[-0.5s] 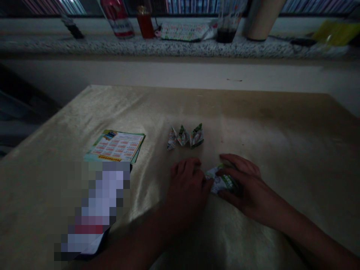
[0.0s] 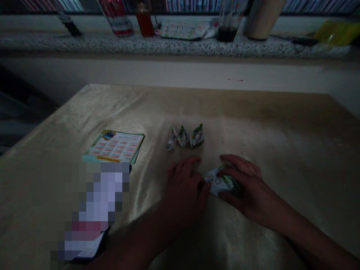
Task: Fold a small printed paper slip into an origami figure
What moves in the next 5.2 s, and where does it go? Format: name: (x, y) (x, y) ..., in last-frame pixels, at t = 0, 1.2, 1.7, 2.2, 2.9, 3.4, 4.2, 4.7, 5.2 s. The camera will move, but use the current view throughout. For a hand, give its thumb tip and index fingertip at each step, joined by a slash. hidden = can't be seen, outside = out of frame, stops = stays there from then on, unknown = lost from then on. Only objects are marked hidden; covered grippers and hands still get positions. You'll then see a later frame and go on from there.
printed paper slip: (219, 181) (220, 179) (220, 179) (220, 179) (220, 182) (218, 177) (220, 179) (225, 187) (225, 198)
left hand: (208, 184)/(204, 188) (208, 185)/(210, 184) (223, 195)/(213, 179) (214, 192)/(210, 185) (201, 194)/(208, 187) (212, 187)/(213, 187) (198, 177)/(196, 184) (214, 194)/(223, 194) (215, 190)/(219, 192)
right hand: (224, 190)/(217, 177) (227, 192)/(212, 181) (232, 193)/(213, 180) (228, 192)/(213, 179) (227, 197)/(212, 181) (230, 187)/(223, 183) (239, 186)/(232, 187) (236, 190)/(232, 193) (234, 187)/(232, 183)

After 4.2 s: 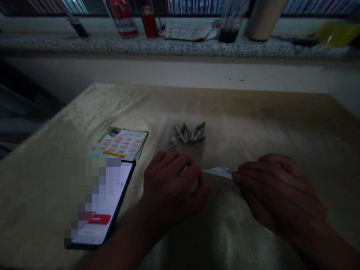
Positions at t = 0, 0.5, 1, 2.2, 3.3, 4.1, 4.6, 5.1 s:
printed paper slip: (221, 173) (226, 180) (226, 191) (217, 185) (215, 174) stops
left hand: (200, 170)/(198, 177) (215, 187)/(224, 187) (216, 183)/(220, 185) (211, 174)/(218, 157) (212, 179)/(210, 184) (207, 179)/(202, 181) (207, 177)/(201, 179) (208, 177)/(201, 178)
right hand: (239, 180)/(232, 180) (236, 182)/(233, 185) (234, 180)/(233, 175) (223, 176)/(220, 176) (226, 182)/(220, 185) (219, 185)/(223, 188) (222, 185)/(223, 187) (224, 187)/(210, 179)

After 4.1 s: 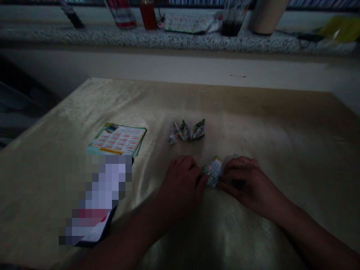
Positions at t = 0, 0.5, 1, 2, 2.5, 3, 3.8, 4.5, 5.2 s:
left hand: (206, 177)/(201, 180) (206, 175)/(200, 177) (206, 175)/(200, 176) (217, 186)/(215, 186) (207, 184)/(203, 185) (191, 181)/(197, 179) (194, 186)/(206, 183) (206, 179)/(202, 170) (208, 175)/(205, 176)
right hand: (218, 184)/(222, 187) (221, 184)/(221, 185) (223, 185)/(209, 177) (223, 184)/(210, 179) (224, 184)/(208, 177) (222, 185)/(208, 177) (224, 183)/(220, 164) (221, 181)/(217, 181) (224, 180)/(226, 187)

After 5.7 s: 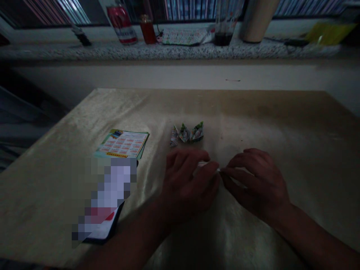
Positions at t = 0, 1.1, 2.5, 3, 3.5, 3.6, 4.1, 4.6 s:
printed paper slip: (218, 170) (218, 166) (214, 180) stops
left hand: (213, 172)/(214, 166) (210, 171)/(212, 166) (210, 191)/(214, 177) (210, 187)/(212, 183) (208, 178)/(204, 179) (210, 180)/(203, 180) (211, 178)/(202, 179) (196, 181)/(192, 176)
right hand: (224, 174)/(224, 173) (228, 172)/(227, 173) (224, 181)/(223, 183) (224, 189)/(220, 185) (219, 179)/(223, 182) (219, 178)/(223, 181) (217, 180)/(222, 180) (234, 179)/(237, 179)

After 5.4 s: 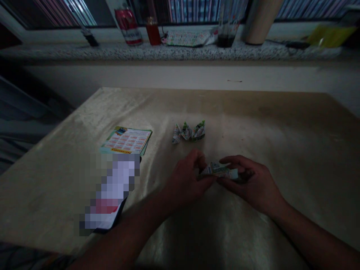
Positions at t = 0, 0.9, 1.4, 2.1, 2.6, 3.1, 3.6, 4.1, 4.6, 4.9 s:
printed paper slip: (218, 172) (228, 163) (232, 160) (231, 162) (229, 163) (225, 163) (212, 171) (211, 173) (214, 176) (214, 170)
left hand: (214, 177)/(203, 171) (213, 170)/(199, 154) (206, 162)/(206, 161) (210, 163)/(210, 168) (212, 164)/(211, 173) (217, 169)/(216, 172) (219, 172)/(213, 180) (217, 172)/(209, 183) (218, 176)/(207, 187) (217, 171)/(214, 169)
right hand: (218, 180)/(219, 169) (228, 170)/(233, 154) (232, 166)/(237, 149) (228, 168)/(233, 156) (228, 170)/(234, 155) (228, 168)/(231, 160) (228, 172)/(226, 171) (224, 172)/(220, 173) (225, 174)/(226, 184) (228, 169)/(228, 178)

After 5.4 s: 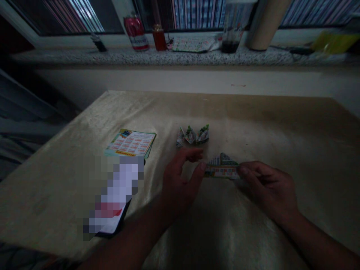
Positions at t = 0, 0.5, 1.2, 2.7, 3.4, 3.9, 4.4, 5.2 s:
printed paper slip: (222, 167) (211, 165) (218, 186) (213, 177) (212, 176) (212, 177) (211, 174) hidden
left hand: (202, 164)/(203, 154) (212, 170)/(211, 160) (208, 199)/(208, 182) (206, 186)/(204, 184) (204, 180)/(202, 182) (203, 180)/(204, 182) (208, 183)/(204, 181) (211, 186)/(214, 192)
right hand: (238, 168)/(235, 174) (225, 195)/(220, 186) (229, 191)/(228, 186) (225, 184)/(216, 179) (223, 177)/(217, 174) (222, 183)/(217, 182) (224, 180)/(218, 179) (222, 189)/(222, 192)

